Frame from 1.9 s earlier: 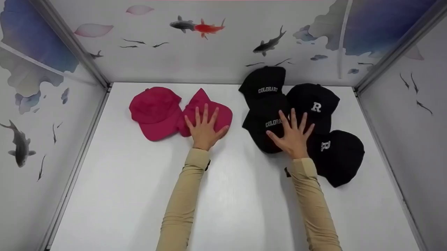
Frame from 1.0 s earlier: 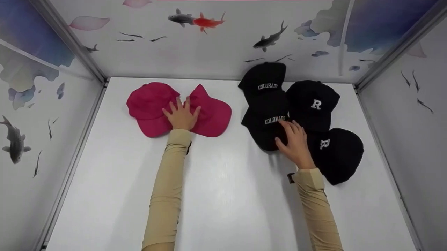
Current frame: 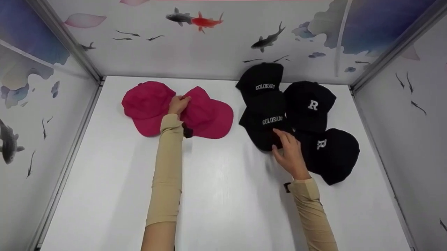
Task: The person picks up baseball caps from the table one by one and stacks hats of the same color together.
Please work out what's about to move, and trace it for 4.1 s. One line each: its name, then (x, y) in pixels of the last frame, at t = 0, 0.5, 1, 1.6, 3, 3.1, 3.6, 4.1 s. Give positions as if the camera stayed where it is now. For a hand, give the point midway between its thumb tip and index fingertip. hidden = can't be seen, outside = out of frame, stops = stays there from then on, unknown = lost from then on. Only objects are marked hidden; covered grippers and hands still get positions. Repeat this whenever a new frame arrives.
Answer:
pink baseball cap: (205, 112) (205, 110) (199, 108) (190, 106) (160, 156) (158, 159) (158, 159) (163, 159)
left hand: (194, 99) (202, 93) (203, 89) (191, 90) (157, 134) (157, 135) (163, 131) (166, 127)
right hand: (276, 138) (278, 142) (279, 145) (281, 150) (274, 160) (274, 161) (276, 164) (275, 166)

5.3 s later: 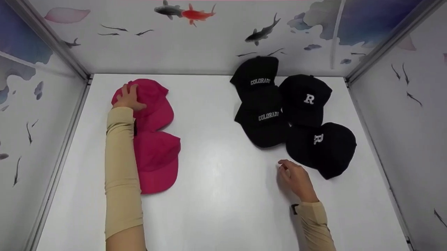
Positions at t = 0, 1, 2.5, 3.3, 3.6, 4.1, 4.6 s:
pink baseball cap: (147, 104) (159, 107) (164, 106) (165, 104) (161, 100) (161, 95) (159, 101)
left hand: (146, 96) (152, 97) (154, 91) (163, 85) (160, 79) (158, 73) (155, 72)

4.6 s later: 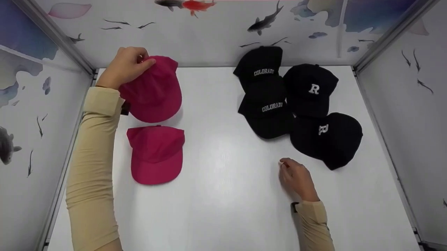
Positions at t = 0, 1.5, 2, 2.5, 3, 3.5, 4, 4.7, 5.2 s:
pink baseball cap: (156, 153) (156, 153) (156, 153) (156, 153) (156, 153) (156, 153) (156, 153) (177, 130) (179, 114)
pink baseball cap: (152, 89) (156, 149) (160, 155) (160, 156) (160, 158) (159, 160) (160, 159) (161, 156) (164, 140)
left hand: (156, 65) (163, 130) (165, 130) (164, 131) (163, 135) (159, 135) (162, 133) (165, 129) (167, 112)

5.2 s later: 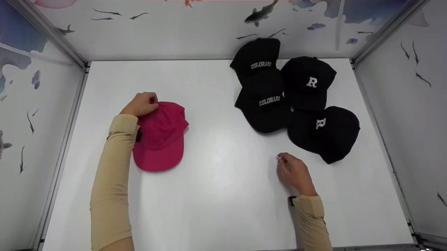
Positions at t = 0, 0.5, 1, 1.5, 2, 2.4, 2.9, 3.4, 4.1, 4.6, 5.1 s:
pink baseball cap: (175, 108) (137, 107) stops
black COLORADO cap: (263, 101) (263, 101) (263, 101) (263, 101) (263, 101) (263, 101) (266, 105) (269, 109) (242, 117) (221, 130) (215, 133)
left hand: (162, 106) (169, 103) (197, 108) (220, 123) (219, 147) (216, 156) (212, 145) (208, 145) (205, 148) (203, 148) (201, 148)
right hand: (281, 159) (281, 152) (277, 128) (271, 105) (268, 78) (260, 74) (267, 73) (272, 79) (249, 91) (226, 102) (215, 105)

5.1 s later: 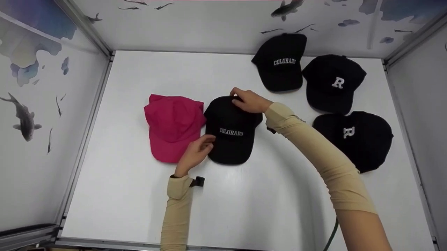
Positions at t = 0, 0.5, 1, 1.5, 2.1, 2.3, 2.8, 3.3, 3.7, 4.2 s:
black COLORADO cap: (280, 61) (280, 61) (280, 61) (280, 61) (280, 61) (280, 61) (278, 60) (280, 68) (281, 82) (281, 89)
left hand: (217, 143) (217, 143) (217, 145) (214, 146) (217, 147) (216, 147) (211, 148) stops
right hand: (235, 101) (238, 97) (265, 92) (284, 74) (283, 65) (281, 61) (282, 56) (281, 62) (280, 69) (282, 68)

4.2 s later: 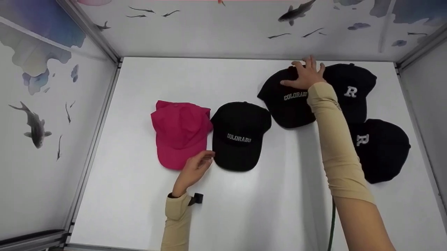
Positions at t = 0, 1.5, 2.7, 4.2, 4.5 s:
black COLORADO cap: (289, 96) (308, 100) (271, 157) (239, 138) (237, 139)
left hand: (217, 158) (215, 161) (215, 154) (213, 148) (213, 148)
right hand: (289, 74) (323, 90) (285, 146) (255, 111) (252, 111)

